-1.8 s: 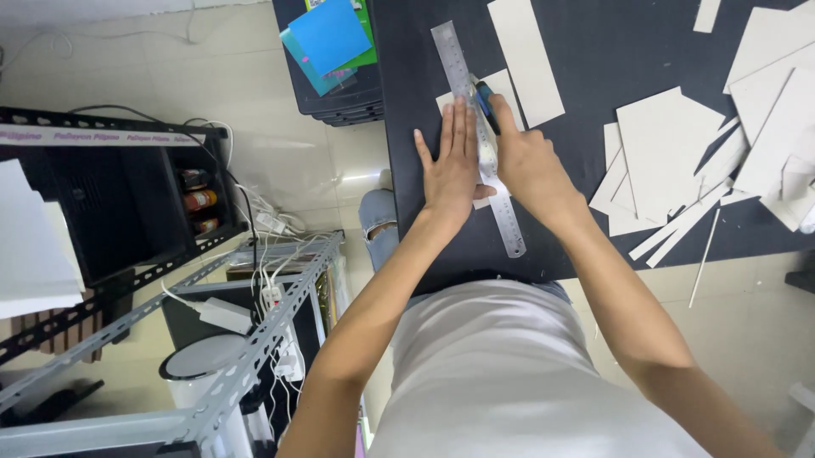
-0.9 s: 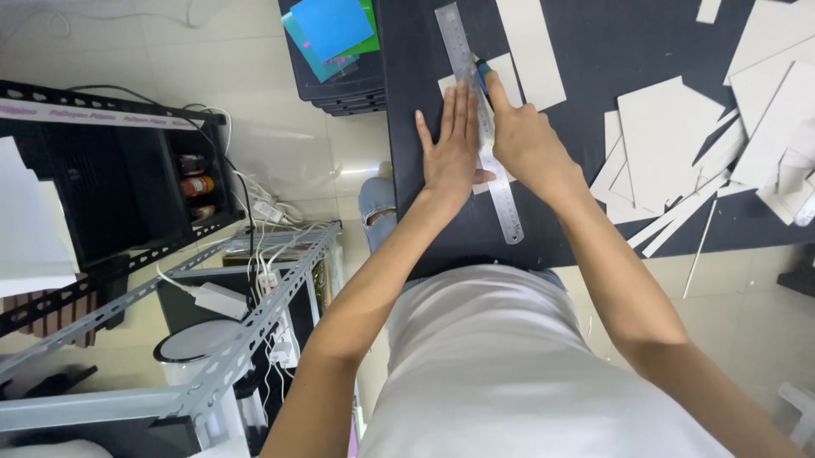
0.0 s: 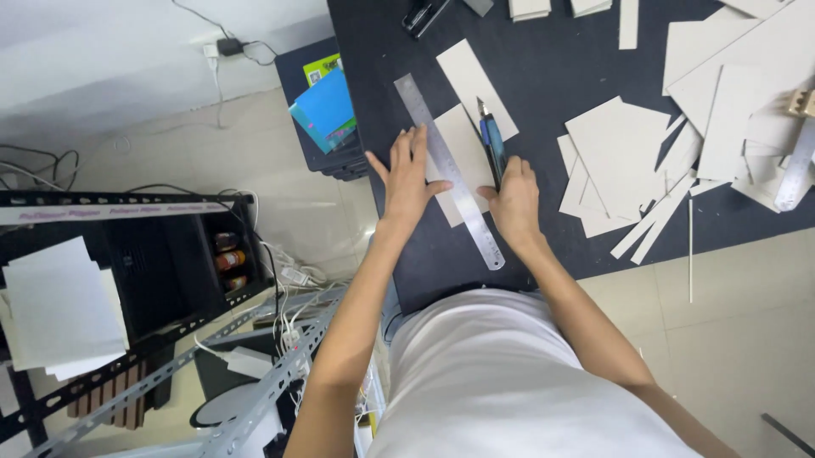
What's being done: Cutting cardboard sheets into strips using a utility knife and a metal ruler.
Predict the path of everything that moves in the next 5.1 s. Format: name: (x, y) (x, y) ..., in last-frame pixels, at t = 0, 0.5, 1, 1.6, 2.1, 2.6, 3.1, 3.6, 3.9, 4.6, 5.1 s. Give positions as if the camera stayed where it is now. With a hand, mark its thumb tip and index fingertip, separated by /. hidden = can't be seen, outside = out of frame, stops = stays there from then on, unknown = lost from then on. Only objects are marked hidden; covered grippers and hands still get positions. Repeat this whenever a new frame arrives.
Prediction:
metal ruler: (450, 173) (450, 173) (450, 173) (450, 173) (450, 173) (424, 164) (382, 175) (424, 189) (429, 198) (432, 193) (434, 188)
blue utility knife: (492, 142) (603, 85) (645, 120) (521, 139) (527, 151) (516, 98) (676, 142) (475, 134) (486, 208) (490, 222) (486, 216)
precut cardboard strip: (474, 87) (474, 87) (498, 113) (464, 157) (474, 160) (461, 97) (453, 104) stops
cardboard piece: (458, 162) (388, 167) (506, 106) (462, 155) (473, 157) (461, 97) (453, 104) stops
cardboard strip: hidden (536, 93) (567, 111) (526, 102) stops
cardboard sheet: (614, 155) (614, 155) (614, 155) (614, 155) (614, 155) (614, 155) (618, 168) (436, 183) stops
left hand: (450, 191)/(420, 129) (399, 134)/(383, 106) (476, 100)/(456, 49) (438, 157)/(432, 122) (449, 158)/(457, 136) (429, 157)/(411, 125) (384, 176)/(352, 147) (434, 197)/(393, 161) (445, 222)/(408, 175) (459, 221)/(407, 173) (464, 216)/(407, 170)
right hand: (483, 191)/(506, 173) (554, 126)/(579, 115) (586, 141)/(615, 131) (494, 174)/(500, 151) (506, 177)/(519, 156) (506, 137)/(523, 121) (640, 177)/(666, 166) (471, 179)/(480, 164) (503, 232)/(487, 199) (519, 246)/(494, 222) (520, 249)/(492, 222)

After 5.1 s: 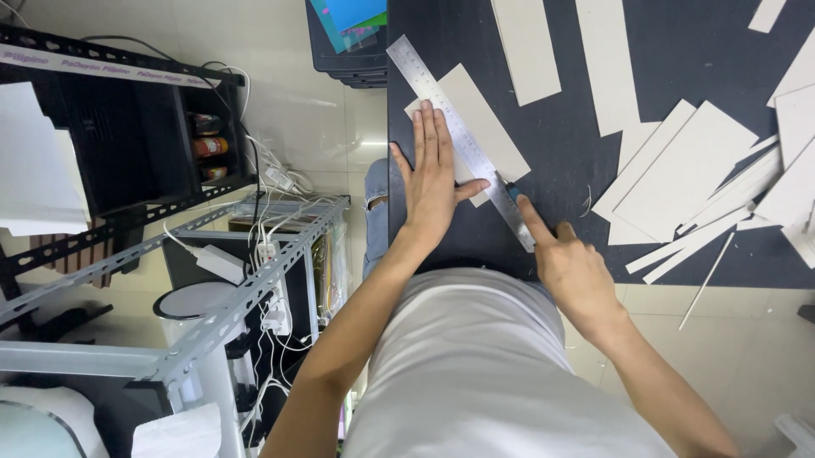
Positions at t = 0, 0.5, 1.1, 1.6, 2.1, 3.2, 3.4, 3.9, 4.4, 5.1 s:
metal ruler: (463, 142) (463, 142) (463, 142) (463, 142) (463, 142) (463, 142) (463, 142) (463, 142) (463, 62) (401, 62)
blue utility knife: (517, 198) (523, 203) (496, 161) (457, 116) (450, 95) (448, 114) (514, 208) (510, 106) (771, 128) (718, 167)
cardboard sheet: (469, 134) (469, 134) (469, 134) (469, 134) (469, 134) (469, 134) (469, 134) (469, 134) (454, 68) (461, 116)
cardboard strip: hidden hidden hidden hidden hidden hidden hidden (476, 109) (616, 105) (616, 105)
left hand: (489, 186)/(439, 113) (489, 185)/(439, 114) (487, 186)/(438, 114) (481, 188)/(438, 115) (483, 182)/(436, 112) (482, 181)/(435, 111) (484, 182)/(434, 111) (477, 200)/(443, 115) (467, 124)/(448, 13) (398, 72)/(386, 58)
right hand: (544, 247)/(522, 207) (545, 245)/(522, 206) (523, 195)/(501, 154) (491, 162)/(468, 135) (485, 139)/(456, 95) (479, 172)/(452, 119) (560, 257)/(512, 202) (504, 158)/(531, 134) (690, 166)/(748, 165) (655, 194)/(714, 203)

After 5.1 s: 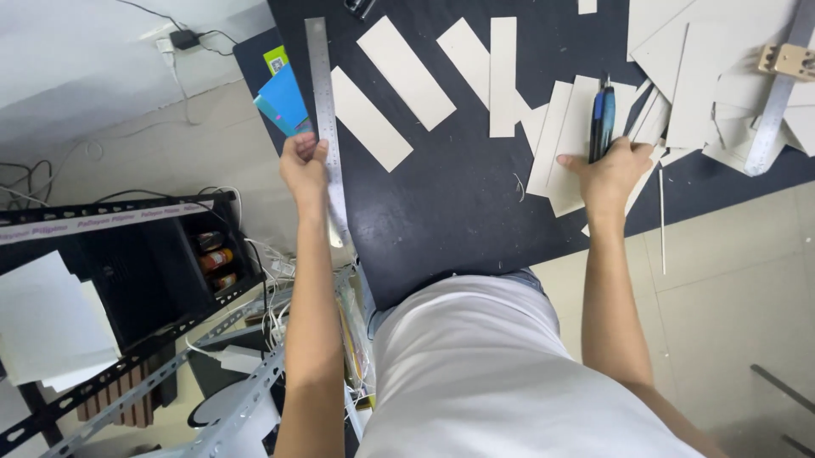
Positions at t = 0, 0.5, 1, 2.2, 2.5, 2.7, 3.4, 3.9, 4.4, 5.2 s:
metal ruler: (327, 134) (295, 177) (393, 223) (414, 217) stops
blue utility knife: (601, 121) (681, 103) (445, 163) (462, 267) (463, 267) (463, 267) (464, 267) (459, 269) (381, 211) (438, 255)
cardboard sheet: (588, 142) (595, 132) (416, 218) (407, 225) stops
left hand: (323, 141)/(311, 134) (293, 187)/(290, 187) (395, 237)/(387, 233) (439, 261)/(377, 207) (441, 261)/(378, 206) (442, 260)/(378, 208) (441, 261)/(378, 206) (440, 263)/(377, 207) (419, 249)/(378, 204) (433, 257)/(377, 206)
right hand: (565, 161)/(614, 150) (613, 138)/(644, 133) (434, 210)/(445, 196) (482, 296)/(469, 263) (494, 300)/(469, 264) (496, 302)/(469, 265) (494, 304)/(467, 265) (489, 304)/(465, 266) (409, 236)/(387, 207) (459, 274)/(438, 244)

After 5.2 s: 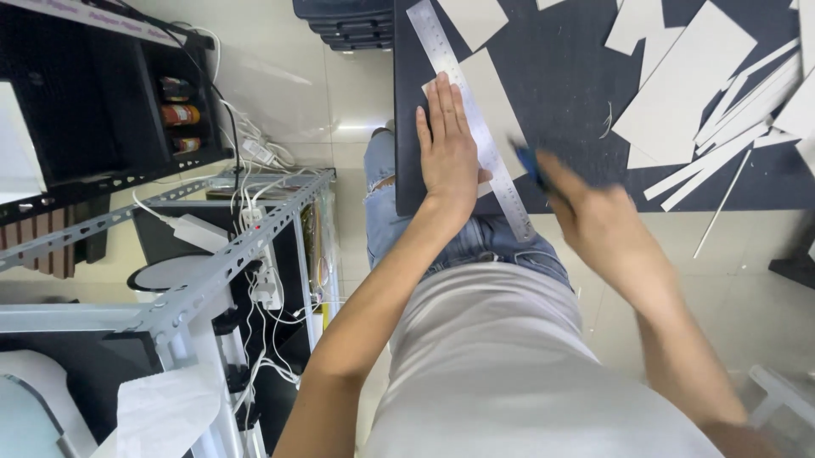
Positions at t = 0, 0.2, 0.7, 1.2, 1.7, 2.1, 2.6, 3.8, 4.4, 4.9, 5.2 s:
metal ruler: (474, 121) (474, 121) (474, 121) (474, 121) (474, 121) (474, 121) (474, 121) (485, 173) (550, 155) (548, 138) (554, 139)
blue utility knife: (531, 165) (475, 78) (534, 217) (474, 96) (553, 84) (634, 31) (712, 83) (668, 93) (609, 192) (596, 184) (598, 183)
cardboard sheet: (481, 121) (481, 121) (481, 121) (481, 121) (481, 121) (481, 121) (419, 15) outside stops
cardboard strip: hidden hidden hidden hidden (593, 161) outside outside stops
cardboard sheet: (684, 80) (684, 80) (684, 80) (684, 80) (684, 80) (684, 80) (682, 84) (554, 113) (560, 109) stops
left hand: (485, 174)/(452, 87) (483, 173)/(453, 86) (485, 173)/(451, 85) (482, 172)/(454, 86) (489, 184)/(461, 87) (475, 159)/(448, 78) outside (431, 88)/(419, 66) (548, 159)/(545, 78) (544, 169)/(538, 73) (557, 168)/(541, 71)
right hand: (551, 195)/(536, 153) (499, 123)/(487, 79) (575, 254)/(542, 207) (515, 161)/(482, 100) (516, 155)/(558, 132) (565, 93)/(604, 71) (650, 118)/(704, 116) (603, 130)/(634, 117) (610, 219)/(628, 177) (599, 218)/(600, 179) (605, 219)/(605, 178)

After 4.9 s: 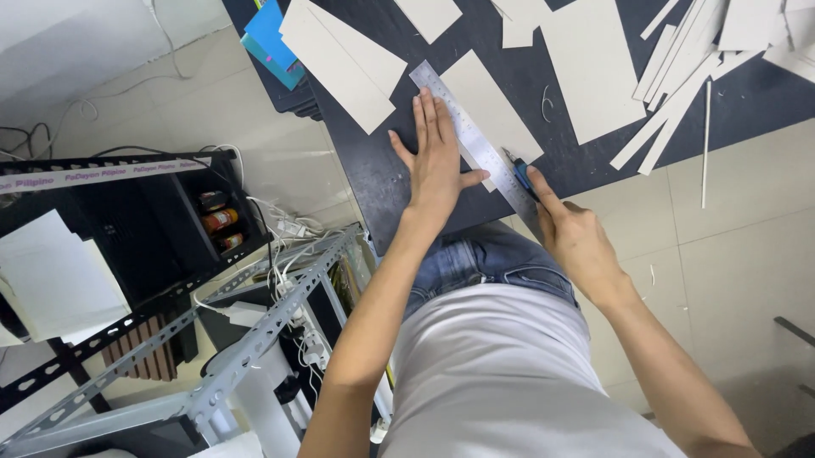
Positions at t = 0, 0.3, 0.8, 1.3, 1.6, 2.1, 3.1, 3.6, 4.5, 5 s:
metal ruler: (483, 150) (484, 150) (494, 151) (494, 151) (494, 151) (494, 151) (494, 151) (494, 151) (494, 151) (487, 121)
blue utility knife: (526, 181) (528, 179) (523, 169) (529, 162) (471, 82) (538, 190) (501, 124) (497, 146) outside (554, 165)
cardboard sheet: (485, 120) (485, 120) (485, 120) (485, 120) (485, 120) (485, 120) (485, 120) (485, 120) (466, 144) (434, 112)
left hand: (487, 179)/(441, 103) (497, 175)/(441, 101) (506, 166)/(449, 91) (506, 165)/(448, 90) (496, 169)/(447, 95) (505, 169)/(445, 90) (502, 169)/(445, 93) (504, 169)/(447, 95) (479, 146)/(432, 81) (420, 79)/(365, 44)
right hand: (543, 211)/(527, 175) (549, 210)/(532, 172) (555, 214)/(531, 172) (559, 197)/(537, 161) (499, 117)/(479, 77) (592, 230)/(541, 177) (528, 153)/(503, 110) (527, 177)/(498, 140) (538, 20)/(575, 1) (535, 202)/(557, 185)

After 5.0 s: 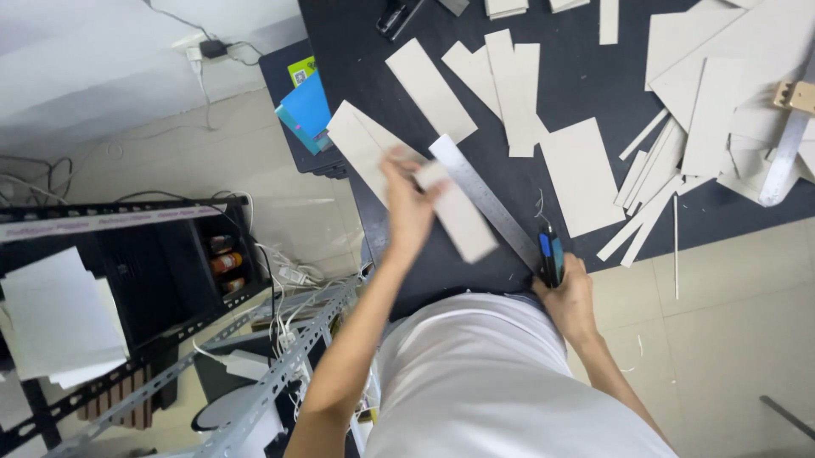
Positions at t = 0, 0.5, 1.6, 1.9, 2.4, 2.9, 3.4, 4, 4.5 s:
metal ruler: (494, 212) (674, 192) (494, 232) (501, 242) (494, 248) (493, 240) stops
blue utility knife: (550, 254) (708, 287) (552, 280) (559, 275) (521, 266) (518, 260) (517, 258) (517, 256) (473, 198)
cardboard sheet: (455, 211) (394, 176) stops
cardboard sheet: (582, 177) (589, 189) (493, 230) (496, 225) (492, 219) stops
left hand: (444, 183)/(402, 154) (572, 204)/(575, 137) (476, 234)/(460, 199) (492, 244)/(481, 201) (489, 254)/(465, 201) (498, 257)/(460, 197) (502, 257)/(458, 196) (499, 257)/(458, 195) (490, 244)/(460, 193)
right hand: (533, 284)/(553, 272) (648, 286)/(668, 276) (534, 307)/(549, 298) (548, 292)/(559, 282) (535, 290)/(525, 259) (538, 296)/(526, 263) (552, 310)/(526, 265) (548, 301)/(527, 260) (497, 225)/(478, 195)

